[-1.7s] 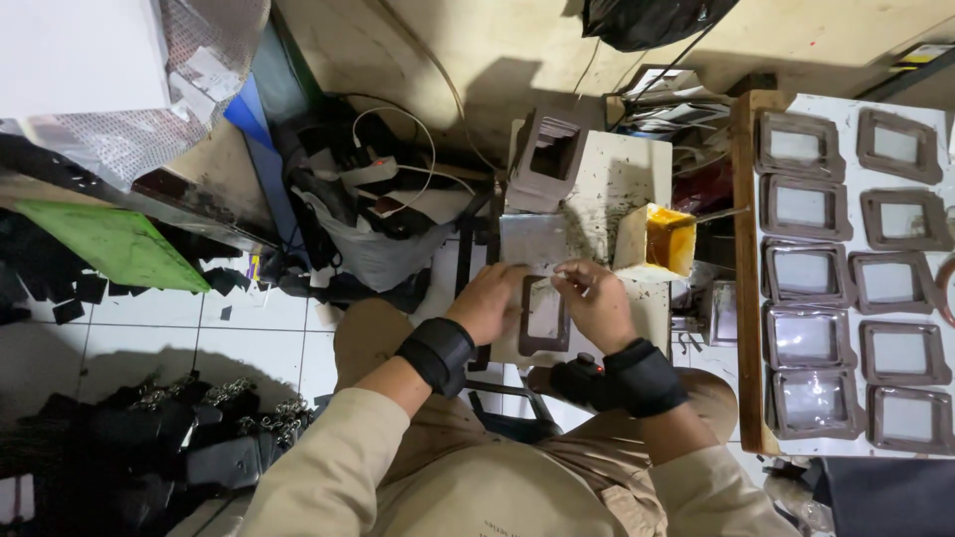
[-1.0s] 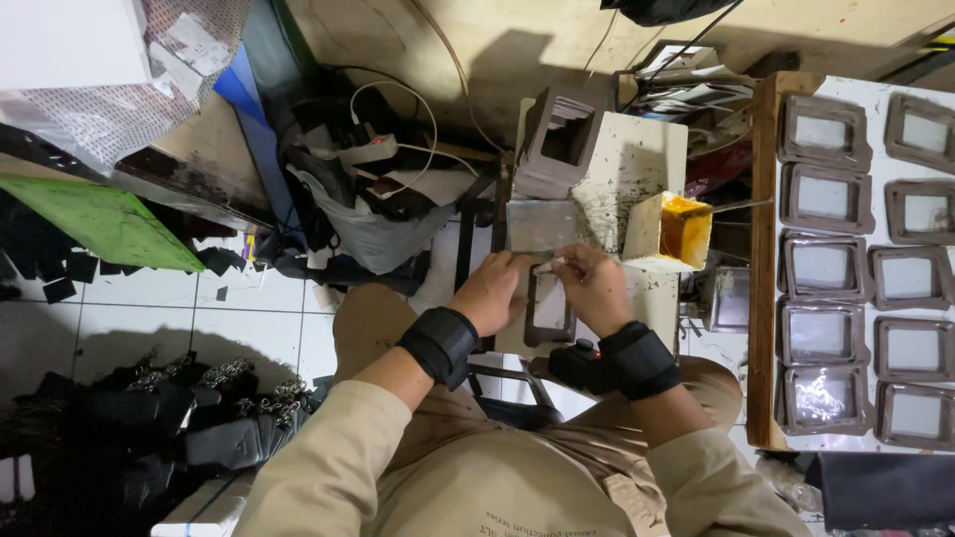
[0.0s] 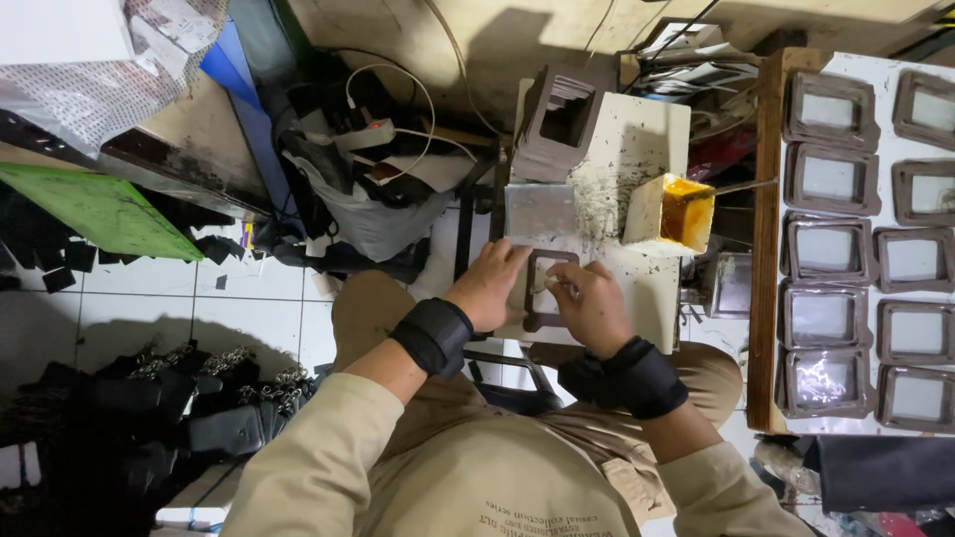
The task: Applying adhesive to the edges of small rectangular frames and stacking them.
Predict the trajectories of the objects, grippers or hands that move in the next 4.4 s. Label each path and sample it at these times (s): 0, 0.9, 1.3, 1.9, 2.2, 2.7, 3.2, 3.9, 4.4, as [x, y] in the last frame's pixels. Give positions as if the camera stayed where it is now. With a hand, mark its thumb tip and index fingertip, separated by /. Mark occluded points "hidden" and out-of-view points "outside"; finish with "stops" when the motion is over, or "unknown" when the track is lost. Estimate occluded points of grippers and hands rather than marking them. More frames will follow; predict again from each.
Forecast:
small white glue applicator: [552, 283] [571, 286] [560, 282] [537, 276] [540, 288] [544, 306] [625, 279] [650, 277] [672, 266]
left hand: [525, 313]/[530, 249] [518, 318]/[532, 254] [511, 287]/[544, 247] [517, 287]/[513, 270] [515, 286]/[511, 269] [514, 285]/[508, 271] [527, 282]/[528, 274] [560, 234]/[573, 230] [536, 214]/[529, 187]
right hand: [552, 286]/[551, 275] [572, 289]/[570, 276] [562, 286]/[562, 273] [541, 281]/[539, 270] [546, 290]/[540, 286] [548, 306]/[539, 311] [636, 285]/[637, 287] [659, 283]/[666, 273] [683, 271]/[690, 259]

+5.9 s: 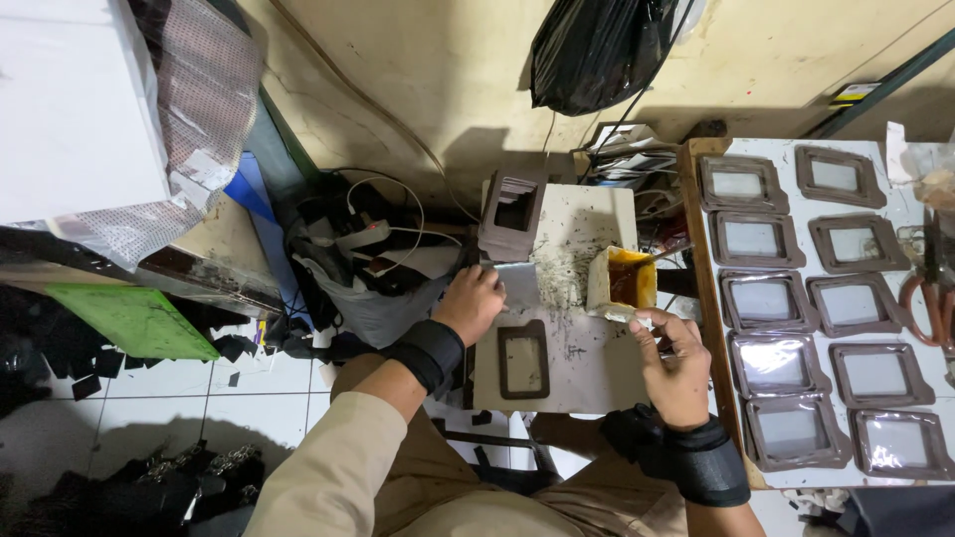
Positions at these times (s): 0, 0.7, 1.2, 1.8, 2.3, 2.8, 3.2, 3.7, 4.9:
small white glue applicator: [630, 318] [632, 318] [630, 319] [631, 318] [626, 319] [626, 320] [625, 320] [626, 321] [587, 328]
clear plastic sheet: [515, 285] [515, 285] [515, 285] [515, 285] hidden hidden hidden [514, 283] [561, 345]
left hand: [513, 304]/[494, 297] [500, 297]/[486, 271] [496, 302]/[486, 270] [498, 314]/[490, 287] [541, 299]/[515, 275] [538, 299]/[515, 276] [532, 297]/[513, 280] [521, 300]/[516, 295] [545, 328]/[548, 320]
right hand: [634, 324]/[638, 310] [640, 324]/[647, 312] [639, 327]/[646, 314] [640, 324]/[648, 312] [634, 326]/[640, 314] [634, 328]/[639, 315] [634, 328]/[640, 317] [634, 328]/[641, 316] [609, 326]/[598, 324]

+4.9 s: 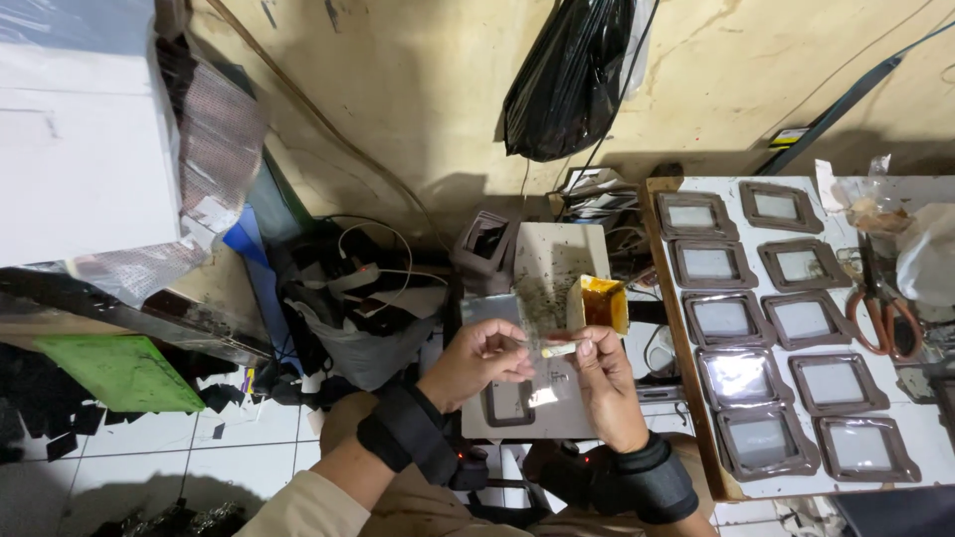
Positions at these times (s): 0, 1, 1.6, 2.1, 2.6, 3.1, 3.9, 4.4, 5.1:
small white glue applicator: [563, 349] [596, 308] [597, 328] [566, 342] [562, 344] [567, 357] [589, 374] [600, 336] [592, 333]
clear plastic sheet: [540, 367] [507, 347] [509, 374] [510, 379] [515, 374] [512, 371] [526, 354] stops
left hand: [525, 353]/[528, 346] [520, 357]/[523, 351] [524, 374]/[531, 359] [523, 386]/[534, 369] [523, 385]/[540, 370] [521, 377]/[540, 361] [518, 348]/[524, 339] [528, 351]/[528, 344] [534, 351]/[536, 339]
right hand: [583, 347]/[572, 345] [596, 309]/[598, 300] [601, 325]/[599, 311] [580, 342]/[579, 323] [573, 343]/[570, 329] [574, 361]/[572, 346] [603, 381]/[599, 359] [613, 346]/[617, 329] [607, 345]/[612, 326]

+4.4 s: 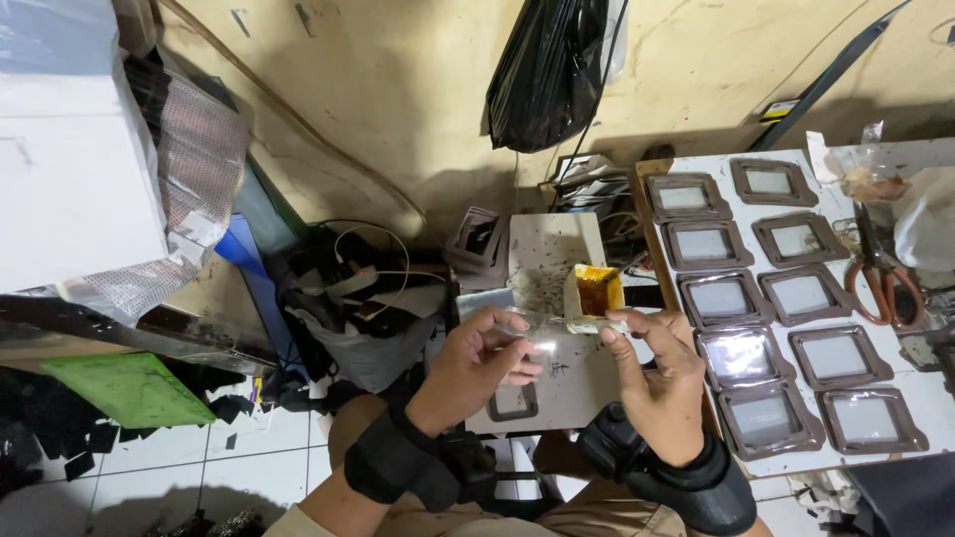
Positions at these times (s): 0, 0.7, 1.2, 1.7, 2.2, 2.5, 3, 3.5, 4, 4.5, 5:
small white glue applicator: [594, 325] [587, 323] [581, 342] [579, 355] [573, 369] [590, 368] [613, 295] [596, 300] [605, 317] [549, 321] [552, 331]
clear plastic sheet: [534, 349] [528, 350] [532, 330] [527, 321] [523, 317] [514, 312] [502, 312] [494, 323] [497, 331] [501, 353] [512, 353]
left hand: [523, 345]/[524, 338] [529, 344]/[531, 333] [529, 334]/[529, 324] [527, 321]/[527, 309] [520, 316]/[521, 306] [513, 309]/[512, 304] [497, 326]/[472, 312] [488, 335]/[479, 326] [511, 358]/[517, 327] [515, 372]/[530, 336] [514, 370]/[531, 332]
right hand: [608, 334]/[611, 317] [602, 334]/[606, 315] [595, 353]/[596, 339] [592, 367]/[590, 353] [579, 381]/[582, 360] [602, 383]/[605, 360] [615, 295]/[614, 289] [599, 301]/[599, 293] [608, 313]/[607, 302] [566, 326]/[557, 306] [569, 339]/[562, 322]

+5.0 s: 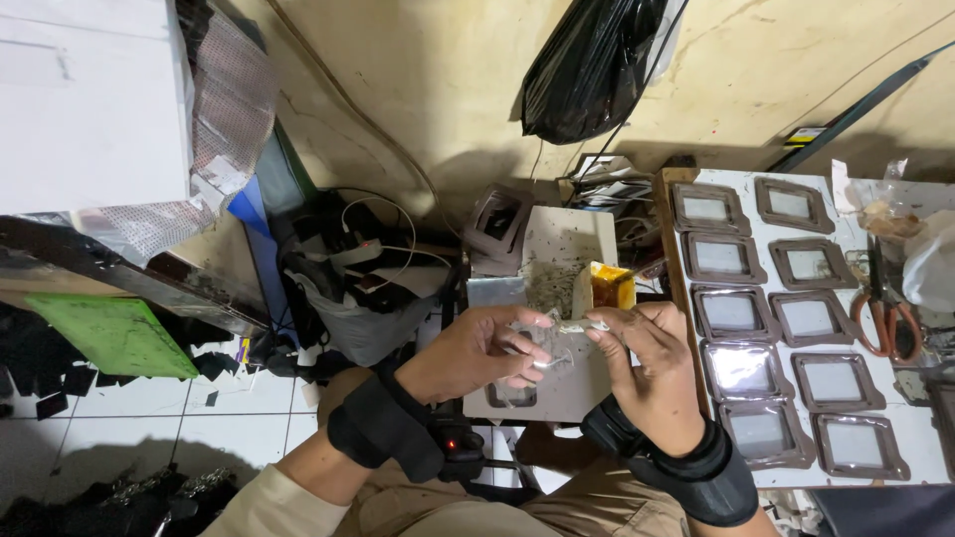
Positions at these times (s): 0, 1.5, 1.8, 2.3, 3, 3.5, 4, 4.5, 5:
small white glue applicator: [579, 325] [619, 301] [611, 298] [619, 309] [605, 313] [602, 324] [605, 331] [593, 353] [585, 368]
clear plastic sheet: [533, 343] [522, 314] [518, 317] [522, 327] [544, 345] [548, 345] [547, 340] [544, 329] [539, 319]
left hand: [535, 361]/[553, 324] [515, 325]/[513, 302] [516, 326]/[510, 313] [523, 328]/[527, 306] [548, 346]/[560, 320] [551, 344]/[562, 319] [549, 341]/[560, 318] [544, 331]/[553, 308] [540, 325]/[547, 302]
right hand: [596, 335]/[590, 318] [629, 304]/[633, 296] [614, 300]/[616, 291] [623, 305]/[628, 297] [618, 322]/[620, 302] [618, 333]/[614, 315] [618, 343]/[617, 324] [600, 363]/[600, 346] [590, 378]/[590, 361]

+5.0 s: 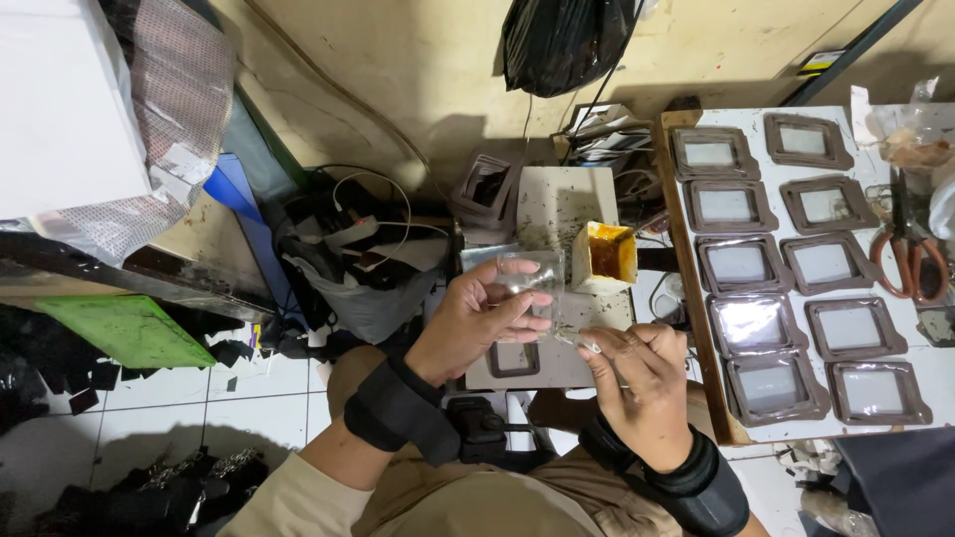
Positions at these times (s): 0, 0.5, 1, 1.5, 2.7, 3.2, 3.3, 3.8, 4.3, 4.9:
small white glue applicator: [579, 342] [605, 335] [613, 311] [613, 311] hidden hidden hidden hidden hidden hidden
clear plastic sheet: [530, 294] [515, 287] [497, 291] [496, 288] [532, 318] [532, 326] [533, 326] [541, 315] stops
left hand: [530, 300]/[537, 275] [517, 294]/[523, 272] [485, 303]/[484, 272] [481, 301]/[481, 274] [531, 324]/[536, 293] [532, 335]/[538, 300] [530, 335]/[537, 301] [541, 328]/[550, 310] [508, 316]/[541, 303] [517, 324]/[512, 314]
right hand: [585, 352]/[584, 334] [614, 356]/[609, 338] [618, 323]/[620, 316] [607, 340]/[612, 320] [577, 335]/[586, 324] [574, 343]/[584, 333] [578, 340]/[588, 330] [547, 357]/[566, 317] [538, 347]/[572, 303] [566, 329]/[594, 287]

